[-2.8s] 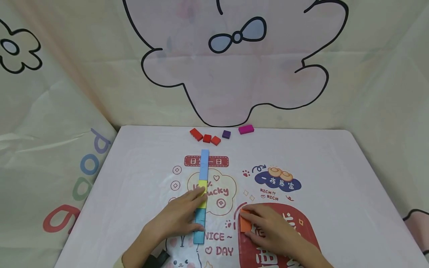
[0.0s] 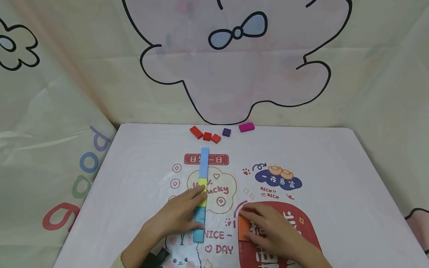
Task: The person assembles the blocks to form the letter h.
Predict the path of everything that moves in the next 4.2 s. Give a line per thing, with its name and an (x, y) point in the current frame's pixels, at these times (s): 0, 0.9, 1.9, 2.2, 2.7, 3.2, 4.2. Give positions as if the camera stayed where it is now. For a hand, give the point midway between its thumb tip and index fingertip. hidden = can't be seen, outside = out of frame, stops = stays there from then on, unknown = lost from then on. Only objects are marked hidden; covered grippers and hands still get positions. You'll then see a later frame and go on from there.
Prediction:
right hand: (245, 226) (247, 208) (244, 185) (244, 175) (246, 157) (246, 145) (247, 134)

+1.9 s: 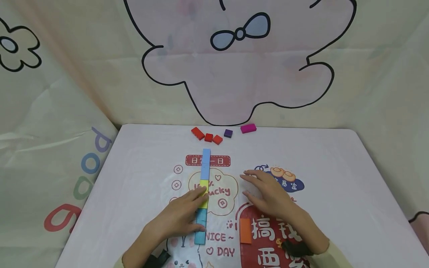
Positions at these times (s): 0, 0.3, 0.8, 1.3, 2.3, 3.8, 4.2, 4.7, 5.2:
magenta rectangular block: (248, 128) (248, 128) (248, 128) (248, 128) (248, 128) (248, 131) (247, 133) (244, 137) (244, 144)
right hand: (246, 187) (246, 177) (248, 159) (248, 146) (248, 135) (250, 129) (249, 133) (246, 138) (246, 144)

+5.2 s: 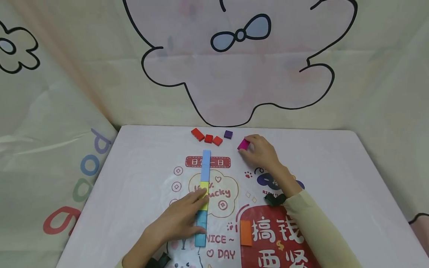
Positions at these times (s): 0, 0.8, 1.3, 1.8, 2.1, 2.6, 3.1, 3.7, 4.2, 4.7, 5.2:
magenta rectangular block: (244, 145) (241, 168) (241, 178) (241, 188) (242, 195) (244, 198) (245, 203) (245, 205) (245, 206) stops
right hand: (246, 145) (242, 170) (242, 182) (242, 192) (244, 199) (245, 204) (246, 208) (245, 210) (246, 209) (245, 213) (245, 216)

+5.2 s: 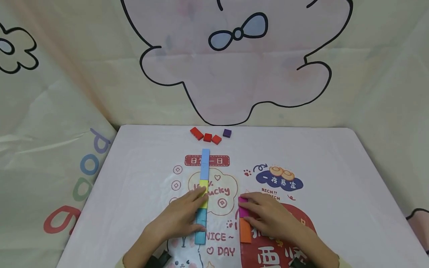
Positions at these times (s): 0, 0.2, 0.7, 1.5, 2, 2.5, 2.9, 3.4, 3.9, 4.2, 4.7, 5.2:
right hand: (244, 214) (244, 215) (244, 226) (244, 230) (245, 222) (245, 203) (242, 190) (238, 181) (235, 171) (231, 165) (224, 154) (218, 149)

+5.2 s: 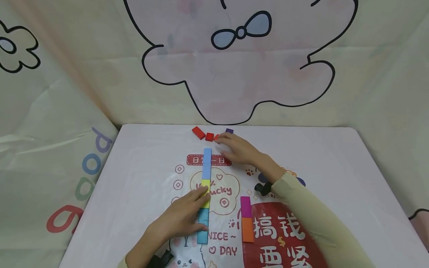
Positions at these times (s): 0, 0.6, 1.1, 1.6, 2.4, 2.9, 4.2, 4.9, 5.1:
small red square block: (217, 138) (217, 139) (218, 141) (224, 145) (230, 153) (236, 167) (245, 190) stops
right hand: (220, 148) (217, 146) (219, 145) (224, 148) (229, 155) (236, 169) (246, 193) stops

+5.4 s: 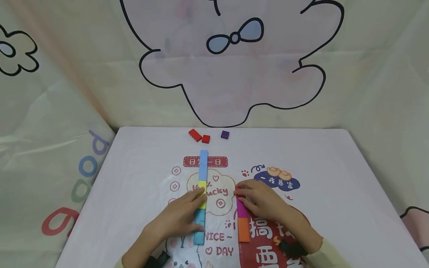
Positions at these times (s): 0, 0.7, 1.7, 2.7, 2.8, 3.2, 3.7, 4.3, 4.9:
right hand: (239, 198) (238, 200) (241, 207) (242, 220) stops

